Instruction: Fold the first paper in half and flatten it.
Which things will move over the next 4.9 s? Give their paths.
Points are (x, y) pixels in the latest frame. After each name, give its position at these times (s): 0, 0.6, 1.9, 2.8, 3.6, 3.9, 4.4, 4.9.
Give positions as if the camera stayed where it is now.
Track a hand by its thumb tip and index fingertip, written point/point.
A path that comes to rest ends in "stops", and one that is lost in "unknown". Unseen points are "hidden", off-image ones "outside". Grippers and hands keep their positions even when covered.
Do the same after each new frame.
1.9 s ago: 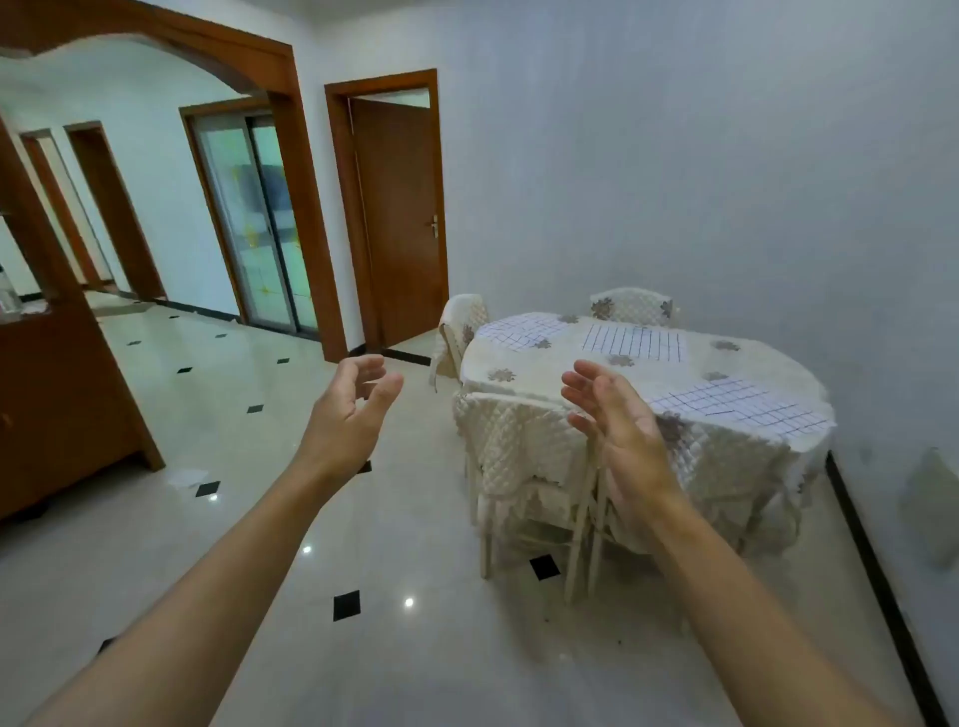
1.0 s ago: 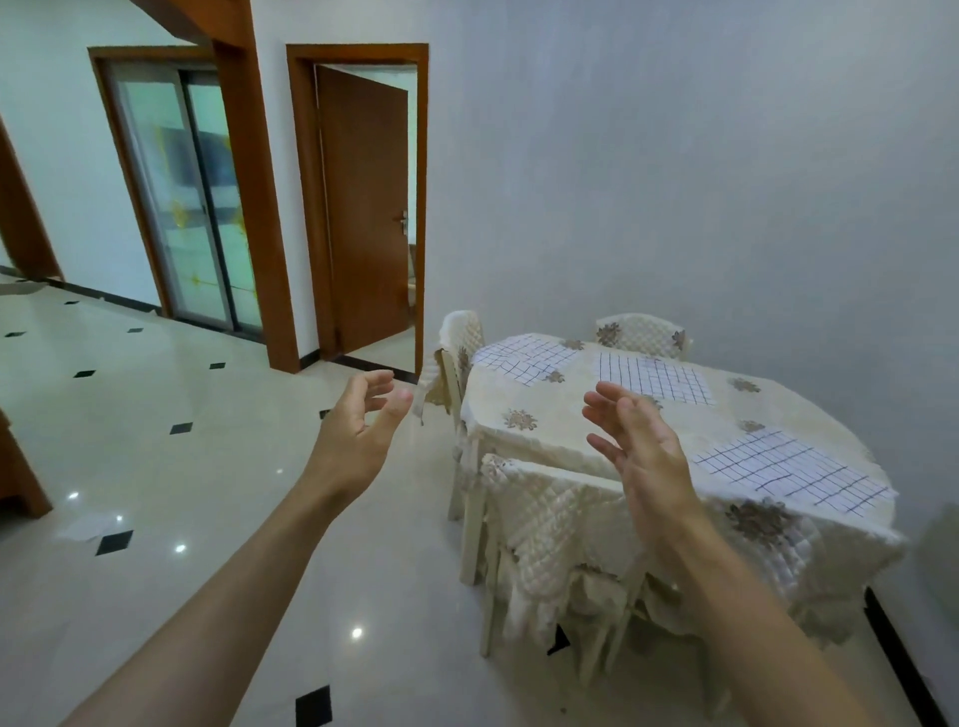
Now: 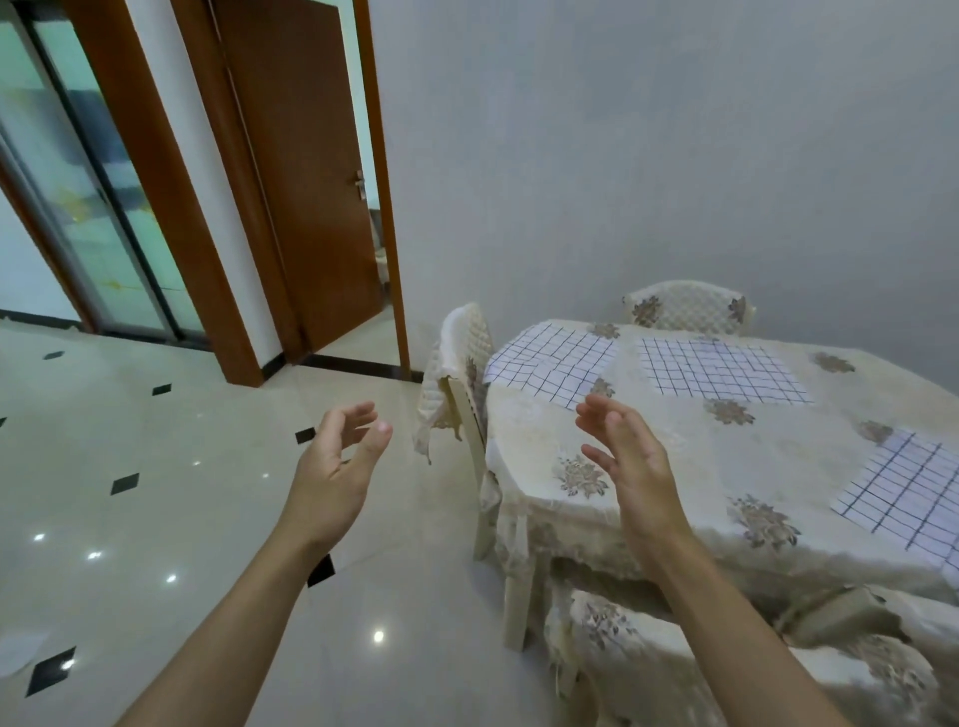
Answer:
left hand: (386, 415)/(374, 397) (370, 329)/(375, 327) (495, 283)/(499, 286) (512, 336)/(513, 334) (511, 386)/(521, 370) (515, 389)/(529, 375) (508, 384)/(518, 377) (512, 359)/(514, 357)
right hand: (609, 412)/(584, 398) (508, 323)/(499, 324) (550, 286)/(553, 291) (556, 338)/(559, 341) (523, 391)/(539, 383) (523, 395)/(540, 385) (523, 394)/(540, 384) (541, 396)/(551, 379)

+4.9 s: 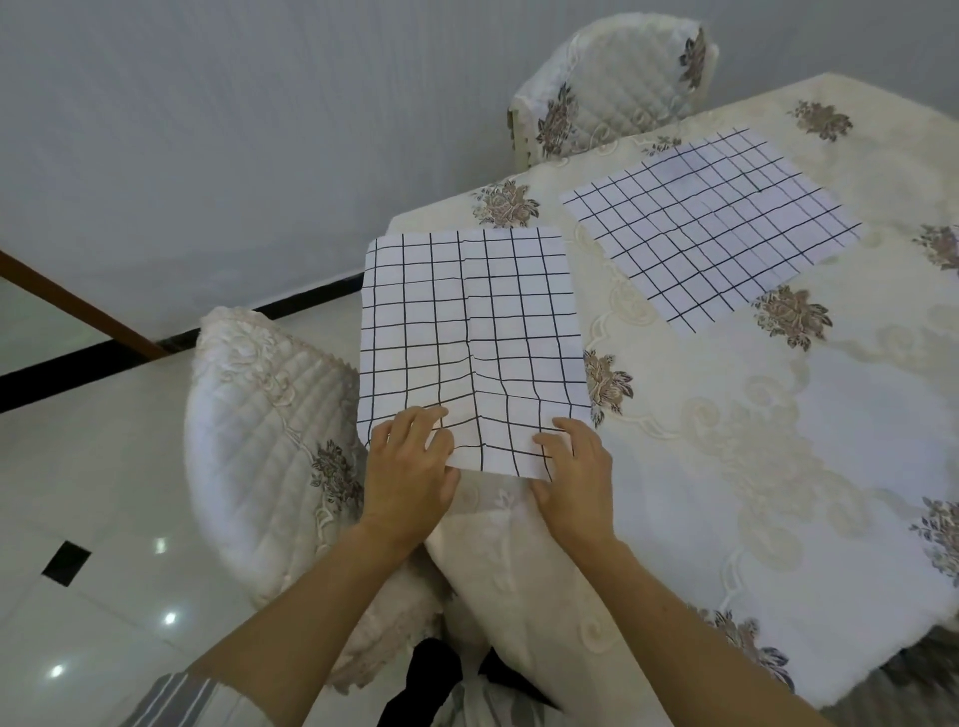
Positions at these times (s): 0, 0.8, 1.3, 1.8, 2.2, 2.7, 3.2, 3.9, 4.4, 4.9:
white grid-patterned paper: (472, 351) (503, 380) (561, 465) (571, 488) (592, 463) (592, 433) (588, 428) (581, 428) stops
left hand: (443, 466)/(442, 457) (396, 490)/(397, 480) (428, 556)/(429, 561) (426, 539)/(427, 544) (454, 458)/(449, 463) (503, 368)/(500, 366) (515, 336)/(509, 330) (522, 371)/(519, 326) (575, 473)/(583, 412) (527, 451)/(528, 382)
right hand: (537, 493)/(536, 444) (625, 504)/(621, 497) (691, 666)/(686, 658) (741, 666)/(743, 680) (802, 581)/(791, 581) (782, 478)/(782, 482) (766, 417)/(767, 419) (712, 424)/(735, 402) (564, 467)/(593, 406) (620, 488)/(656, 430)

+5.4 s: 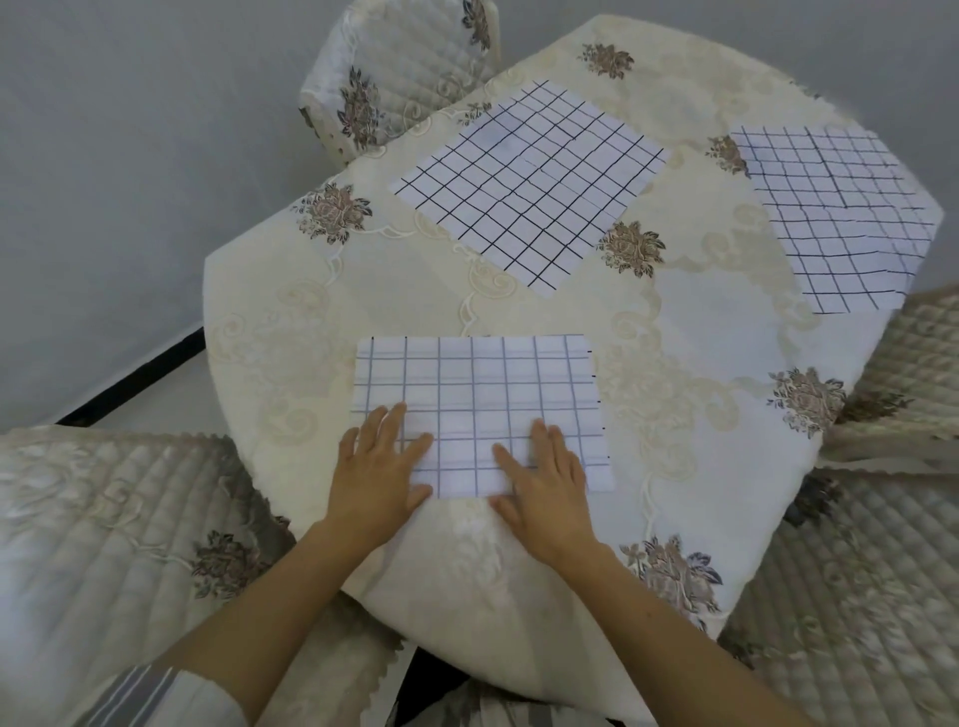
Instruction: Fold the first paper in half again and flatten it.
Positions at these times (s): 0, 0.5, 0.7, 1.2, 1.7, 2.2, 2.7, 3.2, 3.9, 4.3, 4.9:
white grid-patterned paper: (475, 414) (477, 416) (476, 417) (477, 416) (505, 428) (556, 467) (538, 457) (536, 474) (566, 438) stops
left hand: (425, 495)/(419, 442) (378, 516)/(382, 445) (376, 501)/(382, 440) (357, 480)/(360, 471) (446, 515)/(445, 511) (562, 578)/(561, 574) (570, 559)/(567, 554) (422, 445)/(449, 377) (483, 432)/(469, 435) stops
right hand: (496, 492)/(501, 444) (548, 492)/(565, 441) (546, 497)/(563, 440) (543, 498)/(562, 442) (506, 550)/(513, 487) (603, 554)/(600, 549) (597, 547)/(587, 544) (600, 545)/(591, 537) (605, 530)/(605, 524) (604, 522)/(619, 549) (605, 522)/(616, 549)

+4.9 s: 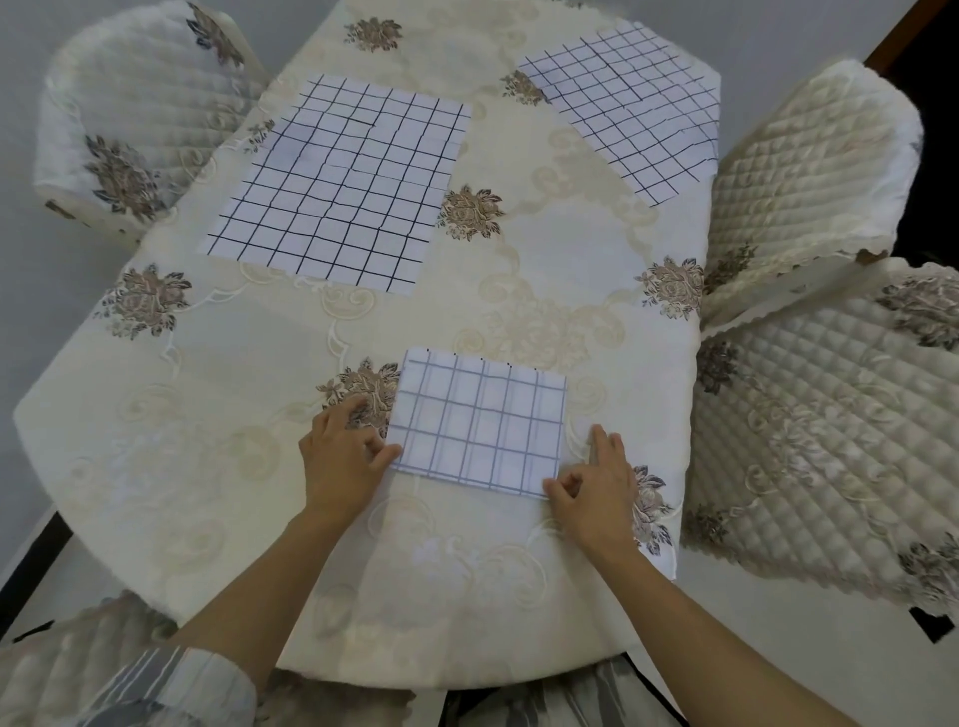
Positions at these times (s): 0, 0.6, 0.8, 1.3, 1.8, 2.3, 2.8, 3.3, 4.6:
white grid-patterned paper: (478, 421) (476, 419) (475, 419) (478, 421) (477, 422) (482, 423) (478, 420) (476, 421) (475, 456)
left hand: (396, 454)/(384, 461) (472, 477)/(451, 426) (438, 470)/(418, 423) (398, 461)/(389, 414) (425, 484)/(403, 445) (495, 501)/(449, 458) (579, 502)/(506, 460) (567, 501)/(513, 467) (500, 535)/(475, 528)
right hand: (547, 482)/(563, 502) (494, 476)/(507, 437) (514, 479)/(526, 436) (549, 480)/(550, 428) (552, 480)/(569, 416) (555, 427)/(538, 396) (560, 420)/(535, 393) (562, 423)/(537, 394) (536, 420)/(508, 418)

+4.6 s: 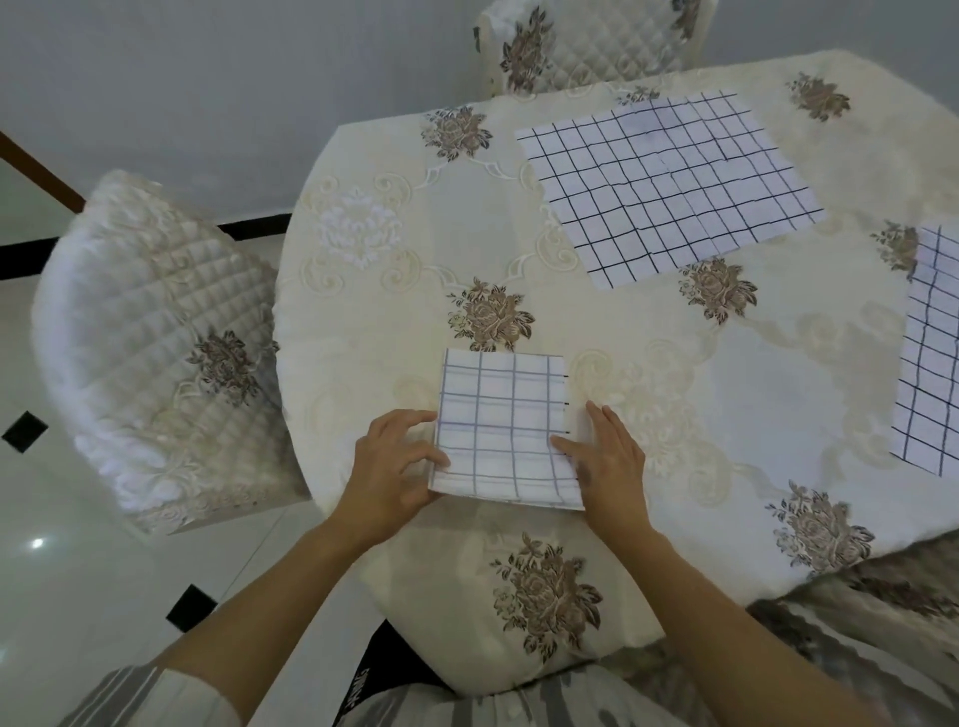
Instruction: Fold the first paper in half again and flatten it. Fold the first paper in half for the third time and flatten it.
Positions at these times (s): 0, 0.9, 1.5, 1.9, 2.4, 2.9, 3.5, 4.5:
white grid-patterned paper: (503, 427) (506, 394) (504, 391) (496, 390) (503, 391) (505, 391) (507, 389) (543, 398)
left hand: (453, 483)/(447, 461) (447, 420)/(434, 432) (442, 409)/(434, 416) (474, 420)/(457, 381) (467, 417)/(447, 348) (461, 430)/(465, 373) (447, 422)/(458, 389) (499, 404)/(492, 398)
right hand: (572, 467)/(555, 439) (560, 429)/(565, 440) (559, 420)/(570, 427) (499, 425)/(519, 382) (530, 421)/(553, 361) (547, 426)/(549, 373) (525, 443)/(546, 376) (595, 406)/(590, 410)

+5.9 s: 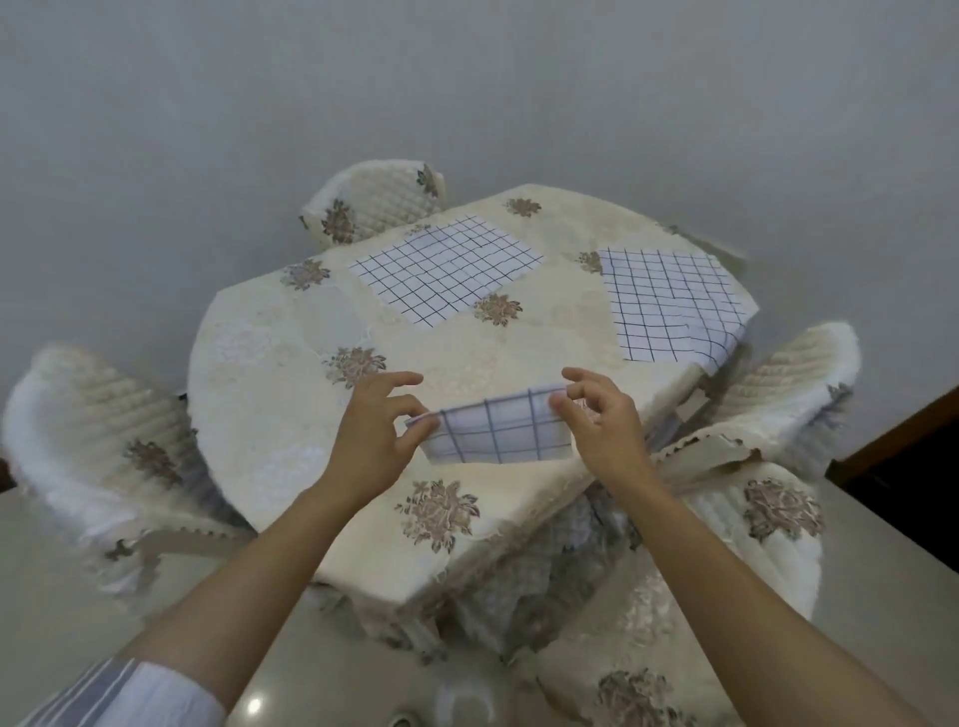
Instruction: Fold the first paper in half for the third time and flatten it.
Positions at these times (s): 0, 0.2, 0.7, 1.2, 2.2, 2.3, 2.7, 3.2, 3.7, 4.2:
white grid-patterned paper: (493, 427) (490, 424) (490, 402) (536, 357) (587, 307) (570, 301) (524, 304) (493, 318) stops
left hand: (433, 419)/(428, 430) (425, 424)/(422, 436) (429, 396)/(428, 406) (478, 354)/(470, 362) (538, 317)/(534, 327) (522, 315)/(522, 323) (488, 312)/(493, 320) (459, 321)/(453, 325) (457, 322)/(442, 326) (528, 323)/(512, 323)
right hand: (552, 394)/(555, 409) (536, 407)/(537, 409) (542, 377)/(545, 390) (583, 331)/(587, 344) (626, 278)/(630, 287) (607, 275)/(611, 281) (548, 281)/(555, 282) (516, 295)/(515, 292) (521, 294)/(521, 279) (605, 297)/(605, 275)

